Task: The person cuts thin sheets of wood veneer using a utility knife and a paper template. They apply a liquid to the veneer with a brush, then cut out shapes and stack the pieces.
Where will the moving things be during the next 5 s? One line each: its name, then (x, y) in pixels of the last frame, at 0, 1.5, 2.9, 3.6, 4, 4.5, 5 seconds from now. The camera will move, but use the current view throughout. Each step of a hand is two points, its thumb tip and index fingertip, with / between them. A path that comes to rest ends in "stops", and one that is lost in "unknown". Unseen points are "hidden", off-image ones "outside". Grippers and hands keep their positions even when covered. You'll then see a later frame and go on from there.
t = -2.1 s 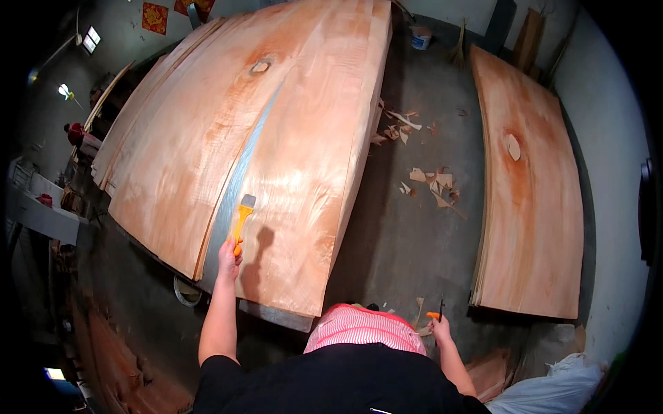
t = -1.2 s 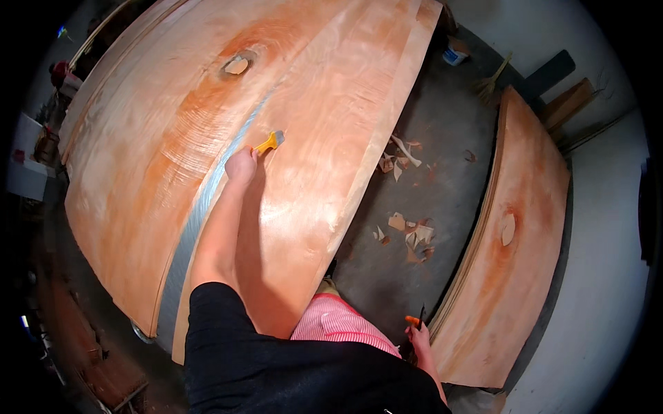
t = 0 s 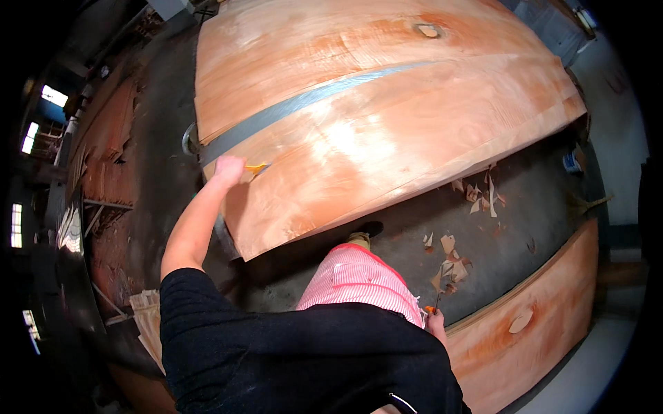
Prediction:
yellow-handled brush: (256, 168) (206, 157) (346, 98) (477, 73) (501, 72) (487, 77) (456, 83)
utility knife: (436, 303) hidden (442, 294) (498, 138) (494, 148) (497, 146) (495, 151)
left hand: (242, 170)/(237, 169) (200, 160)/(202, 164) (325, 109)/(330, 117) (466, 72)/(466, 79) (495, 69)/(489, 68) (482, 74)/(476, 72) (451, 79)/(445, 77)
right hand: (430, 313)/(428, 312) (396, 294)/(405, 293) (445, 290)/(443, 287) (507, 150)/(503, 143) (505, 157)/(502, 155) (507, 154)/(501, 144) (505, 157)/(504, 157)

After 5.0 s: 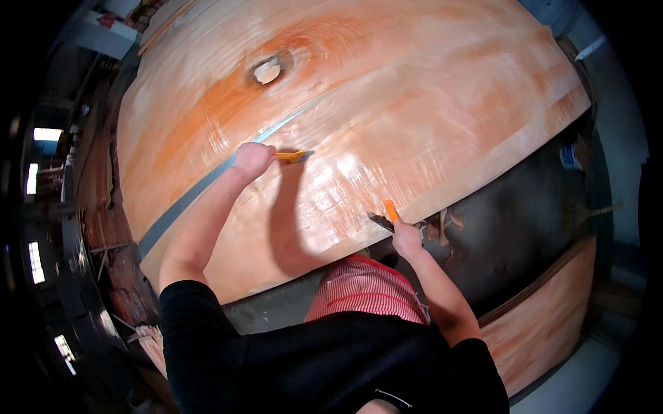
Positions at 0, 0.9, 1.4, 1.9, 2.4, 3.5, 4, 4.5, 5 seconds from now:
yellow-handled brush: (290, 156) (266, 176) (391, 96) (436, 111) (313, 204) (225, 380) (209, 390) (156, 352) (124, 269)
utility knife: (382, 223) (381, 221) (378, 225) (375, 225) (379, 219) (361, 290) (226, 314) (186, 299) (183, 302)
left hand: (275, 158)/(268, 157) (256, 167)/(249, 167) (382, 86)/(372, 83) (410, 102)/(399, 108) (287, 198)/(279, 200) (247, 375)/(248, 369) (235, 388)/(234, 383) (179, 357)/(179, 352) (142, 272)/(145, 268)
right hand: (398, 231)/(398, 228) (397, 231)/(395, 227) (391, 236)/(390, 235) (389, 237)/(387, 236) (393, 233)/(391, 224) (367, 298)/(363, 294) (232, 315)/(226, 310) (188, 297)/(182, 290) (186, 303)/(181, 293)

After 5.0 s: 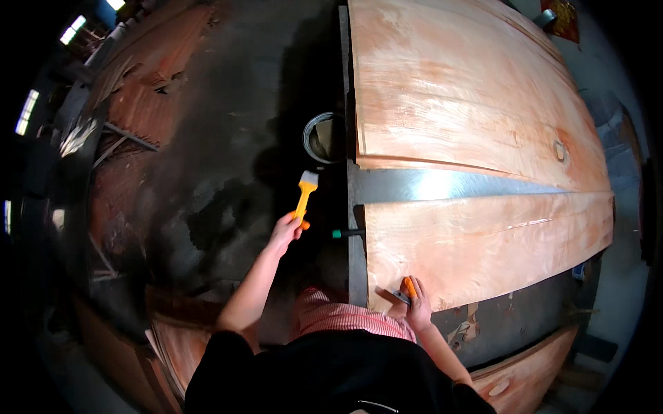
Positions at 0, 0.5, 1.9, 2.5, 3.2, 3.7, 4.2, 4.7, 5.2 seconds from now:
yellow-handled brush: (305, 196) (327, 156) (348, 272) stops
utility knife: (402, 296) (394, 295) outside outside outside outside outside outside outside
veneer sheet with patched knot: (482, 243) (482, 243) (486, 392) (487, 404) (492, 405) (498, 402) (505, 393) (506, 383) (478, 363)
long black rod with green end: (349, 233) (349, 233) outside outside outside outside outside stops
left hand: (301, 219)/(306, 214) (319, 187)/(323, 195) (368, 364)/(365, 359) (398, 352)/(386, 352) (403, 321)/(406, 325) (411, 333)/(410, 330) (411, 335)/(409, 334) (397, 348)/(392, 345) (381, 331)/(379, 336)
right hand: (412, 299)/(411, 282) (400, 302)/(409, 288) outside outside outside outside outside outside outside

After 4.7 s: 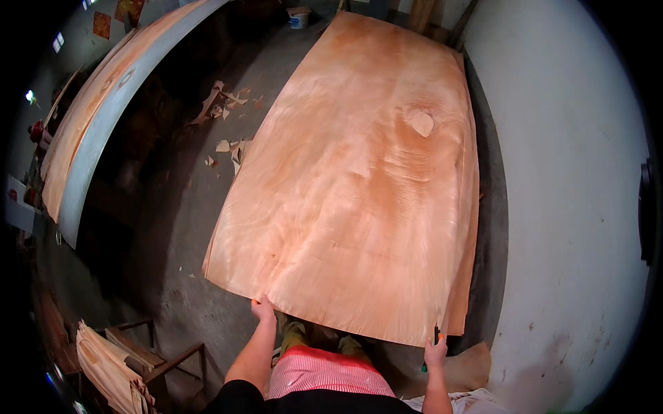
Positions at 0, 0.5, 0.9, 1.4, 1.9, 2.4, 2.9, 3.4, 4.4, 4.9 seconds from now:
utility knife: (436, 334) (433, 331) (424, 332) (417, 332) (418, 335) hidden hidden hidden hidden hidden
veneer sheet with patched knot: (357, 171) (318, 204) (315, 214) (311, 221) (321, 227) (333, 226) (389, 206) (399, 197) (65, 80) (65, 80)
long black rod with green end: (425, 365) (427, 360) (416, 358) (409, 358) (410, 361) (410, 357) (418, 377) (468, 260) (379, 240) (317, 239)
left hand: (263, 295)/(260, 298) (241, 304)/(245, 308) (243, 303)/(244, 304) (241, 303)/(243, 304) (237, 307)/(241, 312) (303, 333)/(294, 327) (339, 338)/(338, 325) (339, 340)/(337, 328) (199, 361)/(192, 349) (167, 353)/(163, 345)
right hand: (428, 339)/(437, 336) (424, 337)/(435, 335) (416, 337)/(428, 334) (407, 337)/(421, 331) (409, 341)/(421, 334) (402, 356)/(407, 358) (410, 404)/(414, 408) (439, 380)/(444, 383) (341, 384)/(347, 383) (312, 402)/(320, 398)

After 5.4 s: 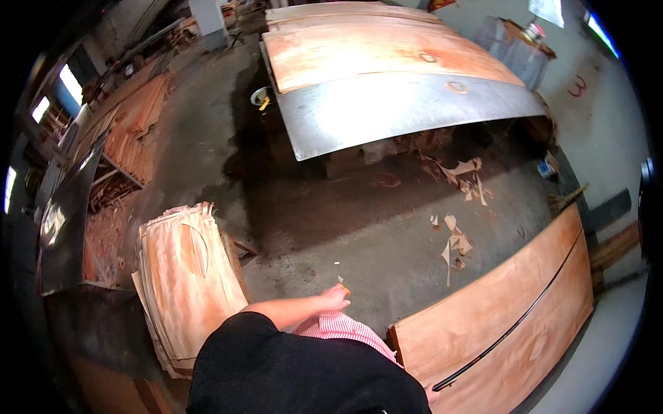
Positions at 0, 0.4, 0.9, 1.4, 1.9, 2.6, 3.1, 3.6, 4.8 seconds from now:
utility knife: hidden (477, 285) (456, 187) (448, 166) hidden hidden hidden hidden (451, 132)
veneer sheet with open knot hole: (378, 54) (378, 54) (378, 54) (378, 54) (351, 61) (357, 62) (355, 68) (359, 78) (383, 74)
long black rod with green end: (523, 316) (512, 220) (475, 113) (461, 90) (453, 90) (449, 93) (452, 101) (453, 97) (407, 98)
left hand: (348, 303)/(348, 294) (322, 256)/(317, 250) (301, 169)/(297, 167) (298, 105)/(286, 97) (294, 93)/(284, 87) (283, 64)/(285, 67) (280, 99)/(283, 101) (283, 154)/(269, 160) (399, 118)/(397, 119)
right hand: (435, 382)/(437, 385) (463, 283)/(462, 289) (447, 187)/(446, 191) (436, 169)/(435, 172) (425, 165)/(427, 170) (415, 156)/(416, 161) (412, 159)/(412, 162) (413, 157)/(412, 161) (454, 139)/(456, 141)

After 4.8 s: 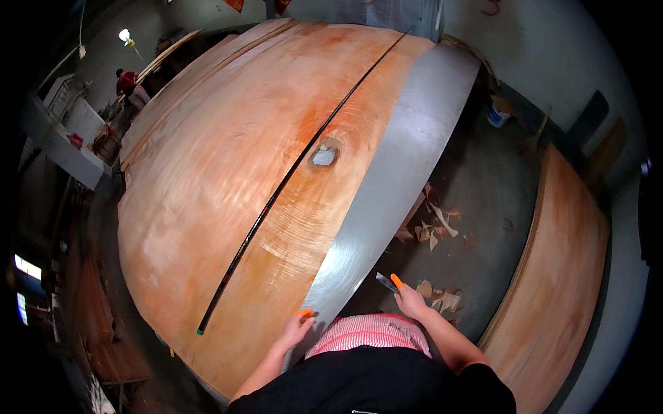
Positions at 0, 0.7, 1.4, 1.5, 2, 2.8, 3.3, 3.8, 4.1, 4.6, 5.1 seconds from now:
utility knife: (387, 283) (373, 192) (396, 110) (397, 107) (434, 130) (449, 166) (419, 149) (401, 156) (404, 173) (430, 219) (420, 264)
veneer sheet with open knot hole: (254, 186) (254, 186) (299, 150) (297, 148) (327, 153) (302, 199) stops
long black rod with green end: (295, 166) (295, 166) (295, 166) (295, 166) (295, 166) (331, 198) (316, 176) (270, 130) stops
left hand: (310, 318)/(310, 313) (353, 240)/(367, 249) (310, 245)/(314, 241) (309, 248)/(313, 244) (334, 274)/(340, 270) (287, 219)/(301, 221) (262, 194)/(272, 192) (310, 235)/(289, 239) (327, 255)/(301, 266) (337, 266)/(311, 273) (388, 364)/(371, 372)
right hand: (395, 296)/(399, 290) (381, 200)/(383, 196) (389, 106)/(389, 112) (388, 104)/(389, 109) (426, 133)/(428, 137) (448, 173)/(446, 173) (419, 154)/(416, 156) (401, 158)/(402, 161) (408, 175)/(406, 177) (430, 223)/(426, 220) (427, 268)/(420, 270)

